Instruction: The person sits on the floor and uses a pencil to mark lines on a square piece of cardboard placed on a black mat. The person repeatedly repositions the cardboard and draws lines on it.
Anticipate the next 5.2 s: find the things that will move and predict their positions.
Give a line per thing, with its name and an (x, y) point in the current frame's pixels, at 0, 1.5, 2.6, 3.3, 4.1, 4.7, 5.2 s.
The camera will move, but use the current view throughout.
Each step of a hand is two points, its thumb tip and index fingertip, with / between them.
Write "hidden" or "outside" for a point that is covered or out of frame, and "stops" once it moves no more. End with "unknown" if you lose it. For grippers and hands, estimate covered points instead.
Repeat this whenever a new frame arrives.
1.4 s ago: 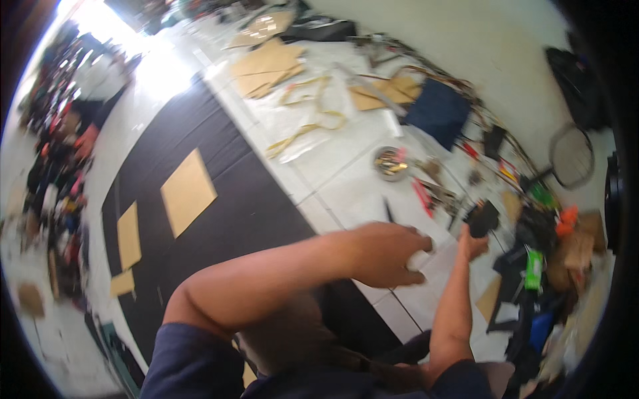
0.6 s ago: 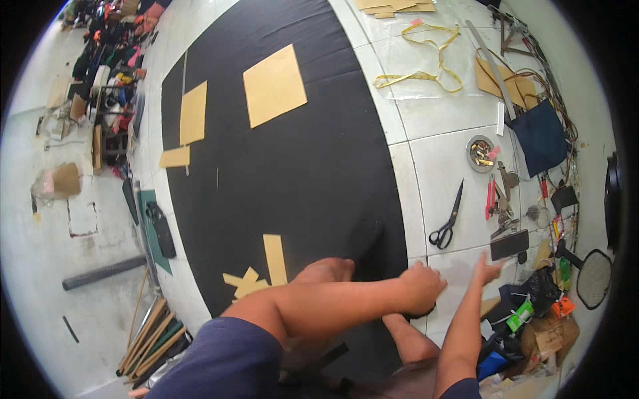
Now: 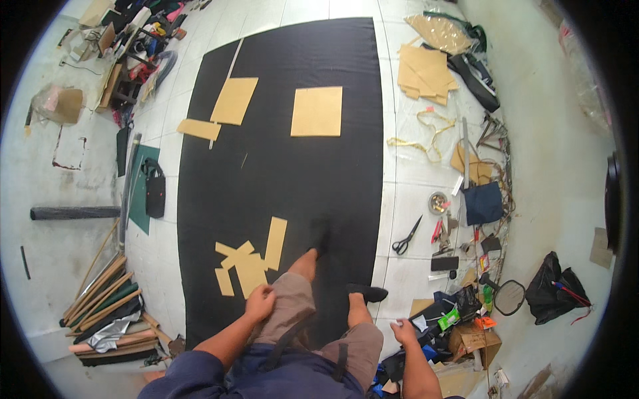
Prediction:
thin yellow pencil: (244, 160) (244, 160) (252, 170) (304, 135) (351, 133) hidden hidden
left hand: (275, 293)/(273, 290) (225, 209)/(228, 229) (249, 173)/(249, 166) (284, 138)/(285, 130) (299, 133)/(300, 116) stops
right hand: (390, 324)/(398, 321) (257, 209)/(266, 216) (268, 119)/(253, 116) (303, 143)/(307, 137) (346, 135)/(351, 131) stops

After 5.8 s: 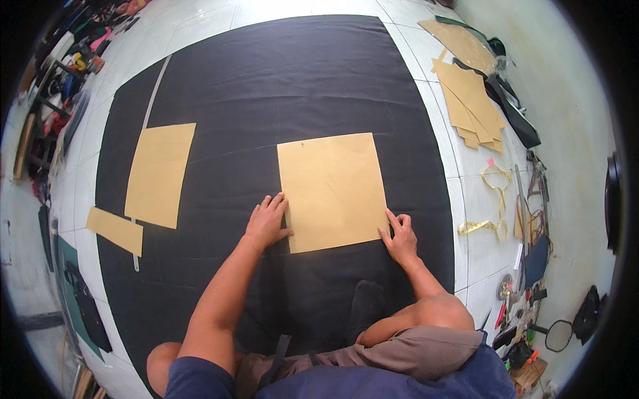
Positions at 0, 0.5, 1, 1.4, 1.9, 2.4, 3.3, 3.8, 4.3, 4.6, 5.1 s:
thin yellow pencil: hidden hidden (386, 227) (388, 220) hidden hidden hidden (385, 188) (387, 193) (388, 196) (390, 202)
square tan cardboard sheet: (332, 193) (334, 191) (334, 188) (332, 191) (329, 191) (333, 190) (335, 192) (331, 192) (365, 128) (341, 152) (334, 196)
left hand: (291, 231)/(285, 199) (298, 161)/(293, 161) (284, 185)/(274, 164) (285, 224)/(279, 202) (286, 227)/(282, 201) (286, 228)/(282, 202) (287, 244)/(281, 198) (288, 245)/(280, 200) (269, 217)/(260, 202) (251, 213)/(245, 204) (300, 246)/(289, 219)
right hand: (381, 230)/(389, 212) (379, 234)/(384, 219) (380, 236)/(385, 221) (378, 230)/(384, 216) (364, 226)/(373, 209) (350, 231)/(356, 208) (392, 213)/(394, 200) (373, 191)/(388, 184) (411, 166)/(411, 160) (406, 179)/(404, 174) (392, 202)/(387, 193)

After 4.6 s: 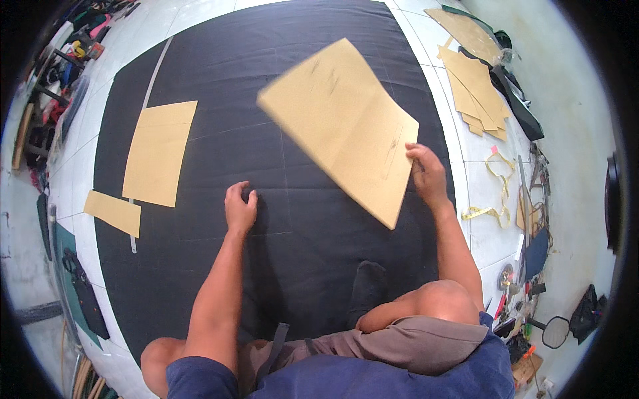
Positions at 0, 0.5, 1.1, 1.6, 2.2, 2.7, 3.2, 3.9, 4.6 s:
square tan cardboard sheet: (347, 128) (338, 175) stops
left hand: (253, 191)/(246, 182) (302, 225)/(291, 197) (287, 186)/(278, 158) (290, 180)/(287, 143) (284, 181)/(285, 141) (287, 181)/(286, 138) (288, 183)/(287, 138) (284, 183)/(284, 140) (280, 182)/(281, 138)
right hand: (412, 159)/(410, 153) (396, 184)/(391, 174) (378, 201)/(387, 184) (379, 201)/(389, 185) (379, 201)/(389, 185) (381, 199)/(391, 182) (381, 200)/(392, 183) (378, 202)/(388, 186) (398, 195)/(402, 181)

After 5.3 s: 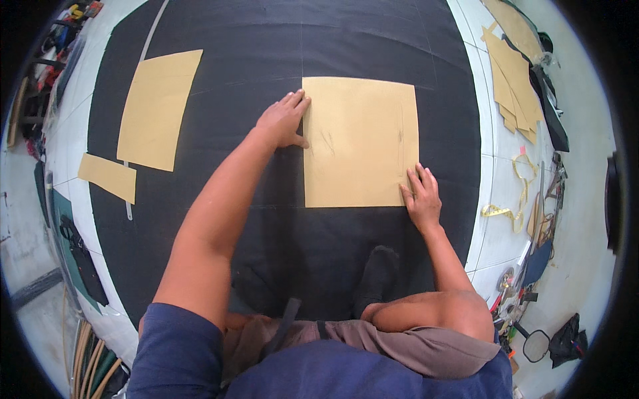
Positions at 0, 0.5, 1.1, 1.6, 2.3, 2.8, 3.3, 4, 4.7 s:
left hand: (303, 146)/(306, 98) (319, 159)/(321, 136) (313, 159)/(310, 117) (303, 157)/(304, 117) (309, 164)/(306, 113) (307, 164)/(305, 112) (314, 169)/(322, 124) (315, 179)/(333, 126) (315, 178)/(339, 124)
right hand: (403, 187)/(409, 170) (400, 186)/(407, 170) (396, 185)/(406, 169) (400, 186)/(409, 170) (404, 183)/(412, 167) (402, 183)/(411, 167) (396, 184)/(406, 169) (393, 186)/(403, 171) (333, 195)/(329, 192)

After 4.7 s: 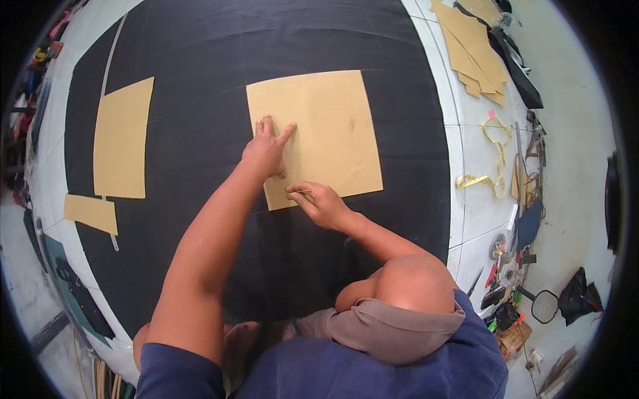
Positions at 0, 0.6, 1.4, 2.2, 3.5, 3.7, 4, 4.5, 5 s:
thin yellow pencil: (299, 193) (283, 209) (346, 200) (339, 201) (395, 193) (394, 192) (387, 185) (370, 113) (368, 75)
left hand: (279, 180)/(293, 123) (282, 189)/(296, 124) (281, 188)/(296, 122) (279, 190)/(293, 124) stops
right hand: (296, 194)/(293, 192) (283, 213)/(281, 208) (333, 202)/(333, 197) (335, 203)/(333, 199) (394, 192)/(393, 190) (392, 191)/(392, 188) (385, 184)/(386, 180) (370, 114)/(370, 110) (365, 74)/(364, 71)

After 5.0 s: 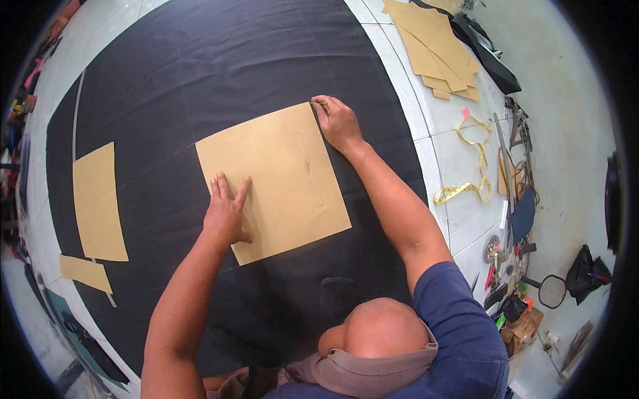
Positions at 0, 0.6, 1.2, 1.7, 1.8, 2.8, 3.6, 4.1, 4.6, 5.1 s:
thin yellow pencil: (319, 104) (339, 183) (326, 113) (313, 109) (315, 124) (304, 269) (299, 264) (299, 259) (288, 219) (290, 277)
square tan cardboard sheet: (274, 182) (274, 182) (274, 182) (274, 182) (274, 182) (277, 178) (211, 202) (211, 202) (216, 199) (223, 245)
left hand: (248, 244)/(246, 179) (246, 243)/(246, 177) (247, 244)/(245, 176) (247, 245)/(243, 178) (246, 245)/(243, 177) (244, 238)/(240, 187) (166, 308)/(151, 299) (178, 307)/(159, 301) (180, 304)/(160, 296) (209, 282)/(174, 267)
right hand: (316, 104)/(315, 100) (341, 181)/(338, 175) (329, 117)/(325, 112) (314, 113)/(312, 109) (318, 130)/(316, 123) (299, 291)/(298, 284) (303, 283)/(301, 278) (298, 278)/(296, 272) (292, 236)/(281, 223) (300, 287)/(288, 287)

